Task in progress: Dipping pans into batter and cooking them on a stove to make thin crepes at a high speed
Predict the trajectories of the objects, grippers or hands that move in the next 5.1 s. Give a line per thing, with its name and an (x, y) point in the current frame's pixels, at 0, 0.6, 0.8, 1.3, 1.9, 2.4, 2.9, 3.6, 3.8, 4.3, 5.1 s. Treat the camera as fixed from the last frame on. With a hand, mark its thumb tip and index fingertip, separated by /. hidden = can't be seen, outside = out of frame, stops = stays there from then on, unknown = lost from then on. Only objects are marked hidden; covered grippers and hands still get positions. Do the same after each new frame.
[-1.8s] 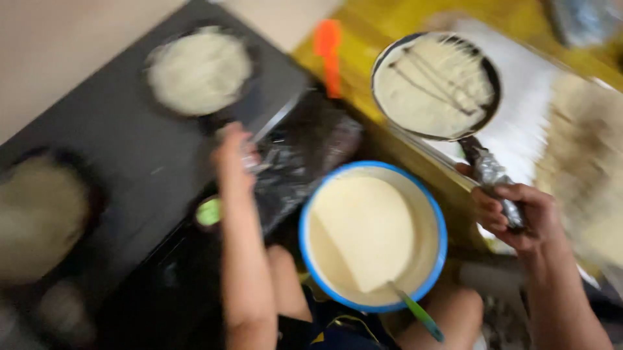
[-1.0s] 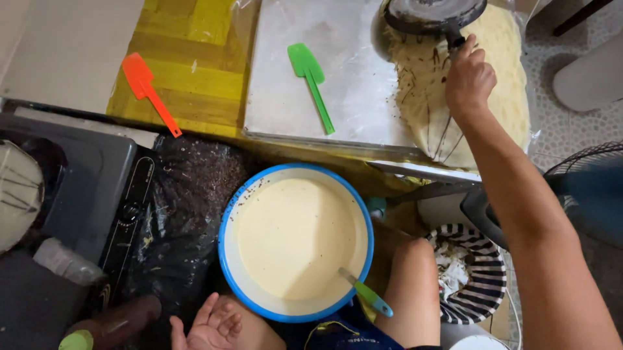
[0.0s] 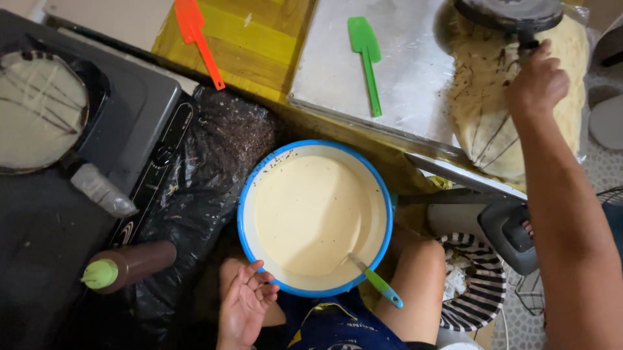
black crepe pan with foil-wrapped handle: (508, 12) outside (354, 46) outside (293, 263) (304, 261) outside (281, 236) (287, 235) (290, 229) (267, 197)
chocolate squeeze bottle with green cap: (131, 264) (131, 264) (131, 264) (134, 251) (331, 250) (384, 321) (142, 250) stops
metal ladle with green handle: (374, 278) (374, 278) (374, 278) (374, 278) (374, 278) (374, 278) (374, 278) (373, 245) (397, 248) (357, 274) (335, 288)
left hand: (240, 274)/(261, 264) (264, 269)/(277, 258) (318, 271)/(296, 231) outside (290, 345)/outside (298, 341)/outside outside (267, 307)/(259, 321) (263, 307)/(249, 313) (269, 286)/(269, 298) (290, 277)/(295, 288)
right hand: (531, 81)/(551, 42) (520, 82)/(535, 50) (389, 161)/(388, 175) (133, 292)/(142, 224) (337, 279)/(332, 244) (357, 332)/(367, 279) (144, 272)/(140, 227) (398, 243)/(397, 241) (435, 251)/(435, 248) (405, 284)/(402, 259) (395, 296)/(383, 275)

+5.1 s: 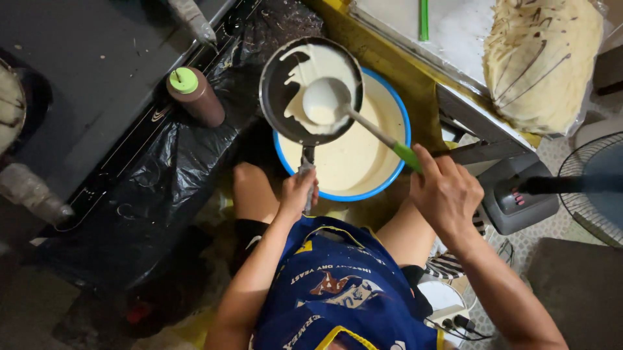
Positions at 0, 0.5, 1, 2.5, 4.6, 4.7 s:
black crepe pan with foil-wrapped handle: (311, 91) (356, 141) (373, 134) (341, 120) outside outside
metal ladle with green handle: (382, 137) (403, 145) (417, 150) hidden (385, 197) (385, 197)
left hand: (314, 171)/(316, 183) (333, 183)/(321, 196) (334, 196)/(326, 207) (289, 191)/(286, 185) unknown
right hand: (419, 173)/(416, 147) (418, 179)/(424, 162) (428, 184)/(436, 167) (221, 205)/(216, 186) (559, 41)/outside (560, 20)/outside

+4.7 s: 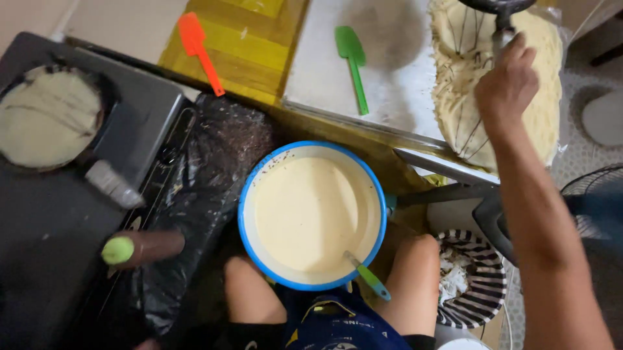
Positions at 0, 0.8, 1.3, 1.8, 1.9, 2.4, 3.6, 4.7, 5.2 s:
black crepe pan with foil-wrapped handle: (496, 4) (83, 311) (331, 234) (337, 227) (319, 221) (85, 313) (295, 197) (320, 194) (333, 206)
chocolate squeeze bottle with green cap: (144, 248) (142, 242) (345, 267) (390, 314) (366, 274) (146, 254) (140, 262) stops
metal ladle with green handle: (366, 274) (366, 274) (366, 274) (366, 274) (366, 274) (366, 274) (356, 270) (343, 264) (376, 241)
left hand: (218, 345)/(212, 324) outside (301, 342)/outside (305, 335)/(304, 348) (288, 336)/(289, 349) outside (268, 286)/(268, 302) (293, 270)/(300, 290) (303, 308)/(299, 321)
right hand: (497, 70)/(510, 42) (141, 262)/(153, 214) (345, 284)/(343, 236) (373, 308)/(384, 268) (345, 276)/(369, 232) (157, 265)/(158, 224) (404, 283)/(395, 259) (384, 290)/(378, 264) (406, 279)/(410, 253)

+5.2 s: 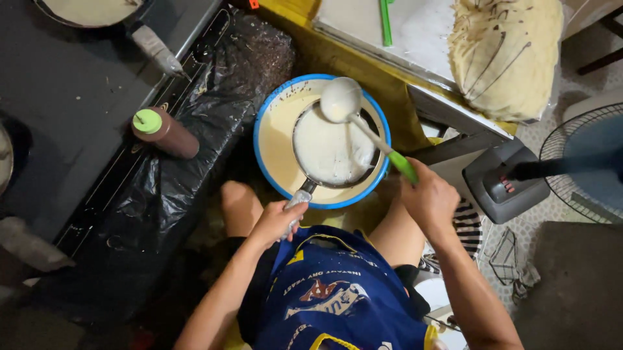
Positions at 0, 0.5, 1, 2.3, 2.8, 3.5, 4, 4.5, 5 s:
black crepe pan with foil-wrapped handle: (336, 143) (320, 141) (325, 150) outside stops
black crepe pan with foil-wrapped handle: (92, 10) (92, 10) hidden outside outside outside (173, 69) (29, 228) (334, 169)
black crepe pan with foil-wrapped handle: (4, 156) (4, 156) (4, 156) outside outside outside outside outside hidden
chocolate squeeze bottle with green cap: (167, 134) (167, 134) (167, 134) (167, 134) (167, 134) (167, 134) (171, 126) (174, 119) (377, 156)
metal ladle with green handle: (382, 146) (397, 142) (366, 191) (374, 197) stops
left hand: (307, 204)/(301, 219) (296, 203)/(283, 212) (261, 204)/(258, 202) (175, 46)/(194, 69) (139, 44)/(160, 57) (250, 154)/(268, 154) (290, 165)/(285, 161) (148, 289)/(156, 297) (314, 231)/(308, 246)
right hand: (403, 182)/(409, 162) (415, 180)/(425, 162) (386, 202)/(385, 205) outside (480, 83)/(469, 74) (529, 43)/(550, 6) (282, 156)/(271, 171) (162, 147)/(176, 114) (361, 176)/(372, 154)

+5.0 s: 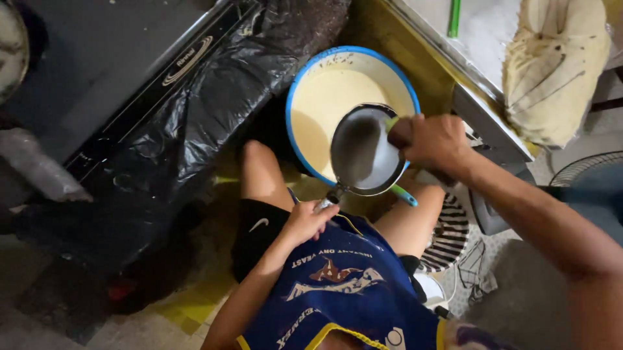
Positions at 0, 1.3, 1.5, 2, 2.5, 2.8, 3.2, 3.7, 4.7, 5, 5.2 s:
black crepe pan with foil-wrapped handle: (370, 150) (249, 105) (331, 124) (343, 106) (343, 100) (336, 93) (348, 68) (383, 138) (376, 124) (370, 129) (376, 130)
chocolate squeeze bottle with green cap: (421, 146) (216, 65) stops
metal ladle with green handle: (401, 192) (389, 174) (387, 171) (446, 154) (424, 131) (433, 108) (441, 136) (433, 151) (415, 170) (397, 180) (386, 183)
left hand: (336, 208)/(325, 221) (274, 215)/(267, 227) (306, 192)/(289, 209) (303, 163)/(279, 165) (311, 146)/(303, 164) (300, 151)/(304, 174) (338, 161)/(335, 171) (358, 169)/(341, 181) (314, 176)/(301, 168) (312, 175)/(300, 170) (314, 176)/(303, 176)
right hand: (401, 163)/(415, 144) (345, 163)/(350, 154) (400, 182)/(401, 184) (469, 172)/(465, 162) (446, 167)/(447, 141) (451, 146)/(452, 119) (465, 179)/(467, 153) (444, 183)/(448, 164) (425, 193)/(428, 180) (412, 192)/(406, 201) (392, 193)/(395, 195)

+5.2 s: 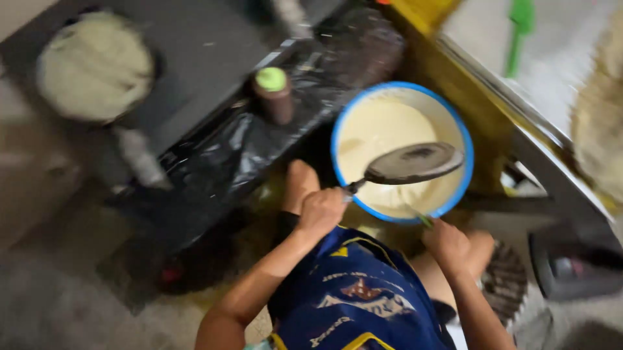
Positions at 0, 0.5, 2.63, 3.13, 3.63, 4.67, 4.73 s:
black crepe pan with foil-wrapped handle: (97, 68) (97, 68) outside outside outside (243, 140) (271, 141)
black crepe pan with foil-wrapped handle: (414, 163) (391, 151) hidden hidden hidden (84, 70) (84, 70)
chocolate squeeze bottle with green cap: (274, 95) (274, 95) (274, 95) (274, 95) (274, 95) (328, 92) (347, 115)
left hand: (348, 200)/(338, 198) (332, 182)/(328, 190) unknown
right hand: (427, 229)/(430, 232) (194, 170)/(206, 164) outside outside outside (316, 107)/(338, 74) (340, 130)/(357, 78)

